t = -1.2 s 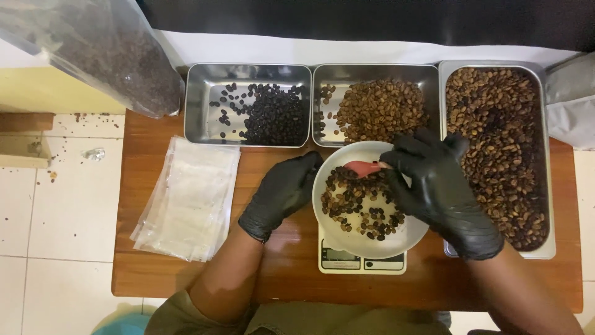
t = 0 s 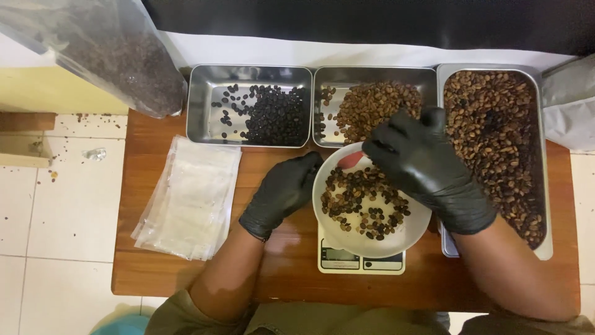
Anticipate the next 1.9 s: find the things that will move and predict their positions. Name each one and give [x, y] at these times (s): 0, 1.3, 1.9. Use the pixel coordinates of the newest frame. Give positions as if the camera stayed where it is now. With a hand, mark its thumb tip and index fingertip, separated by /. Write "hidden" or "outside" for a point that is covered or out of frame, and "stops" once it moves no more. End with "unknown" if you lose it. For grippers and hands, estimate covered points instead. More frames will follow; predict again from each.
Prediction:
left hand: [319, 169]/[325, 170] [312, 156]/[322, 150] [338, 180]/[345, 168]
right hand: [387, 153]/[377, 145] [382, 161]/[372, 143] [376, 162]/[371, 145]

